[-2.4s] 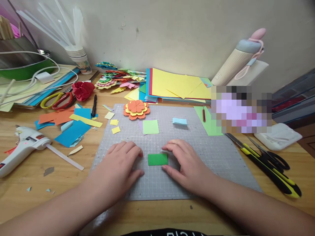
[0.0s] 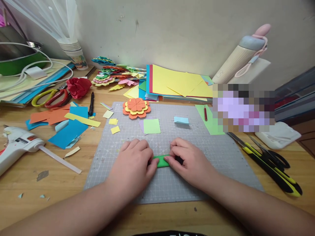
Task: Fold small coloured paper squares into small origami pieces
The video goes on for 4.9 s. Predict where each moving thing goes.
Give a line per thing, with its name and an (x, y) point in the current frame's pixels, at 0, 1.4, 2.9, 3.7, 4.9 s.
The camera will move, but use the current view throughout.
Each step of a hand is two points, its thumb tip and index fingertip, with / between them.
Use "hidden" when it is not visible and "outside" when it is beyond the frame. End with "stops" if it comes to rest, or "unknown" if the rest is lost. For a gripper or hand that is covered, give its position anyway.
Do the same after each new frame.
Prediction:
left hand: (156, 158)/(149, 164) (151, 173)/(160, 168) (153, 165)/(160, 162) (149, 163)/(163, 158) (150, 164)/(160, 161)
right hand: (169, 156)/(175, 162) (167, 154)/(174, 161) (167, 153)/(173, 160) (179, 167)/(187, 181) (170, 186)/(166, 186)

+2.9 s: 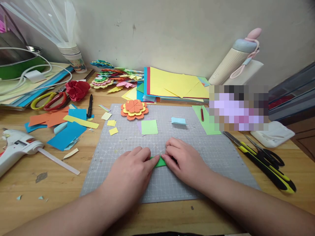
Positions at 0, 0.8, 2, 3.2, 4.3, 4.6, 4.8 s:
dark green paper square: (160, 162) (160, 161) hidden (160, 162) (175, 128) (170, 120) (166, 124)
left hand: (151, 165)/(157, 162) (146, 163)/(160, 158) (148, 165)/(157, 162) (147, 162)/(160, 160) (148, 137)/(148, 132) (152, 132)/(151, 116) (150, 128)/(153, 118)
right hand: (164, 153)/(170, 161) (175, 166)/(183, 180) (166, 185)/(163, 186) (173, 167)/(172, 166) (183, 130)/(179, 128) (169, 120)/(163, 117) (160, 127)/(156, 115)

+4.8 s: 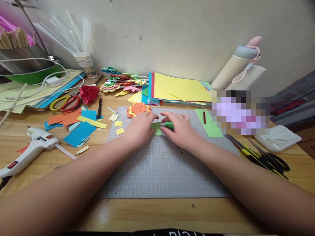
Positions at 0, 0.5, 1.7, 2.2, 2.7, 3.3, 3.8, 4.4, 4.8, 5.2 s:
light green paper square: (157, 128) (160, 164) (157, 160) stops
left hand: (154, 129)/(157, 119) (152, 169)/(152, 176) (151, 169)/(155, 169) (151, 168)/(157, 166) (148, 171)/(156, 166) (144, 172)/(157, 164) (147, 169)/(157, 161) (148, 172)/(159, 160) stops
right hand: (163, 127)/(159, 116) (169, 162)/(167, 159) (165, 154)/(168, 158) (165, 153)/(168, 158) (166, 152)/(169, 158) (166, 152)/(168, 158) (166, 153)/(169, 158) (162, 171)/(158, 172) (168, 165)/(174, 179) (174, 164)/(167, 167)

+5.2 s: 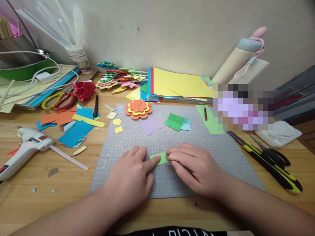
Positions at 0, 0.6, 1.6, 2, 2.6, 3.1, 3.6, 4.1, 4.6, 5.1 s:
left hand: (148, 171)/(161, 159) (149, 170)/(161, 160) (148, 171)/(160, 161) (150, 172)/(160, 160) (155, 173)/(165, 167) (148, 177)/(154, 173) (151, 174)/(156, 173) (154, 164)/(159, 159) (150, 153)/(153, 161) (158, 167)/(153, 174)
right hand: (177, 163)/(170, 167) (167, 155)/(169, 153) (169, 151)/(169, 156) (166, 152)/(169, 152) (164, 153)/(166, 154) (163, 152)/(165, 153) (163, 153)/(166, 155) (164, 166)/(169, 160) (172, 160)/(169, 166) (166, 166)/(168, 171)

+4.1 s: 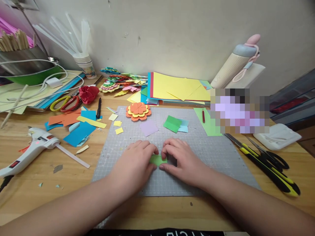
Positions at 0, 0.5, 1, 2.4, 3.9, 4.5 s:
left hand: (152, 164)/(156, 159) (147, 152)/(150, 160) (154, 166)/(150, 173) (151, 158)/(145, 159) (153, 159)/(151, 162) (153, 158)/(152, 161)
right hand: (161, 165)/(165, 160) (168, 159)/(164, 165) (162, 165)/(164, 170) (162, 155)/(166, 159) (164, 173)/(157, 167) (174, 168)/(169, 167)

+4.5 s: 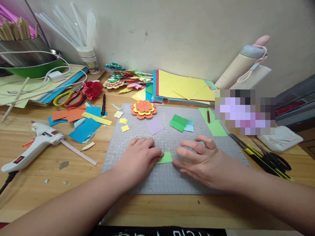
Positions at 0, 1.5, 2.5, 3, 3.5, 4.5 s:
light green paper square: (164, 157) (164, 158) (180, 126) (165, 115) stops
lilac paper square: (155, 127) (155, 127) (158, 127) (158, 128) (154, 128) (162, 155)
left hand: (160, 156)/(159, 159) (149, 172)/(153, 170) (159, 133)/(156, 117) (162, 159)/(164, 148) (146, 138)/(148, 137) (159, 163)/(157, 167)
right hand: (183, 166)/(177, 165) (183, 164)/(172, 163) (184, 132)/(185, 134) (168, 121)/(163, 111) (154, 136)/(158, 120) (171, 163)/(167, 167)

